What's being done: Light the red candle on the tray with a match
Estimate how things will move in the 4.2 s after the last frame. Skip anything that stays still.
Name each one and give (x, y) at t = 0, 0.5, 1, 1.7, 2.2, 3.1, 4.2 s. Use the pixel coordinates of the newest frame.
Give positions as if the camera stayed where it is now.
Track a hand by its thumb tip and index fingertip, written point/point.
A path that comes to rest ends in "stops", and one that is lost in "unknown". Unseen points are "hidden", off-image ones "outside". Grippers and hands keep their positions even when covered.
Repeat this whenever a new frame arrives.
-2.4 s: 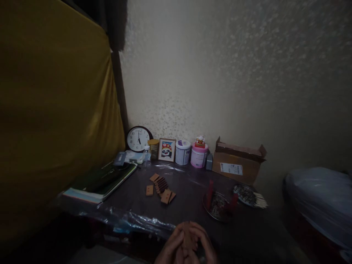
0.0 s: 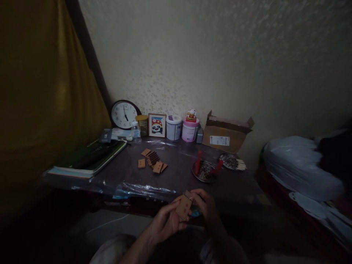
small brown matchbox: (184, 207) (178, 207) (180, 211) (181, 213) (180, 210) (179, 202) (175, 199)
wooden matchstick: hidden hidden hidden hidden hidden (187, 191) (178, 195)
left hand: (179, 202)/(188, 198) (178, 199)/(186, 197) (183, 206)/(186, 201) (186, 208)/(189, 207) (185, 210)/(186, 200) (180, 199)/(181, 188) (176, 192)/(177, 192)
right hand: (192, 193)/(190, 195) (188, 197)/(188, 201) (187, 208)/(186, 212) (188, 210)/(187, 215) (189, 209)/(188, 213) (189, 196)/(186, 196) (177, 207)/(174, 203)

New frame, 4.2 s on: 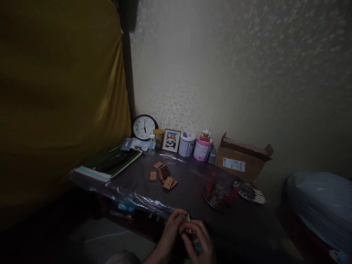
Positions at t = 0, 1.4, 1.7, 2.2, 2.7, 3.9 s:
small brown matchbox: (185, 223) (192, 219) (193, 220) (192, 221) (192, 231) (192, 233)
wooden matchstick: (189, 219) (205, 214) (207, 214) (209, 217) (212, 218) (199, 228)
left hand: (187, 215)/(186, 215) (191, 222)/(191, 214) (191, 224)/(192, 214) (189, 221)/(190, 217) (187, 229)/(190, 223) (187, 236)/(187, 230)
right hand: (186, 233)/(183, 227) (203, 238)/(204, 220) (204, 236)/(205, 218) (213, 220)/(211, 214) (219, 220)/(214, 214) (205, 239)/(200, 230)

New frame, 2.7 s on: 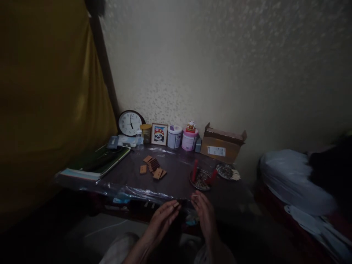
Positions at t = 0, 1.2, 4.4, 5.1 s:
small brown matchbox: (177, 208) (176, 208) (152, 218) (153, 217)
wooden matchstick: (194, 196) (182, 205) (202, 183) (202, 179)
left hand: (172, 207)/(176, 202) (171, 211)/(172, 207) (146, 219)/(151, 213) (146, 218)/(149, 213)
right hand: (199, 196)/(196, 192) (186, 211)/(182, 206) (208, 183)/(207, 180) (208, 180)/(206, 179)

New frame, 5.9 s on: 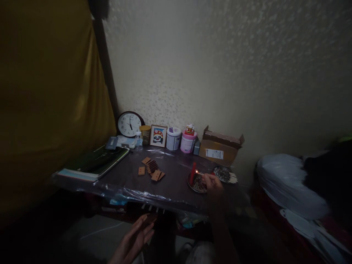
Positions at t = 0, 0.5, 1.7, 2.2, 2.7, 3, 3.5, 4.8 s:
wooden matchstick: (200, 174) (200, 171) (201, 165) (200, 164) stops
right hand: (204, 174)/(205, 175) (204, 171)/(204, 173) (205, 167)/(207, 167) (204, 165)/(206, 166) (204, 165)/(206, 165) (203, 165)/(205, 165) stops

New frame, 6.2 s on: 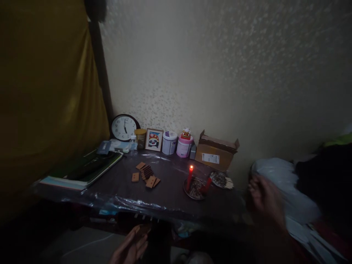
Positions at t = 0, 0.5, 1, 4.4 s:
left hand: (134, 231)/(141, 226) (136, 231)/(143, 225) (139, 229)/(147, 221) unknown
right hand: (255, 175)/(251, 178) (252, 188)/(252, 189) (252, 186)/(254, 188) unknown

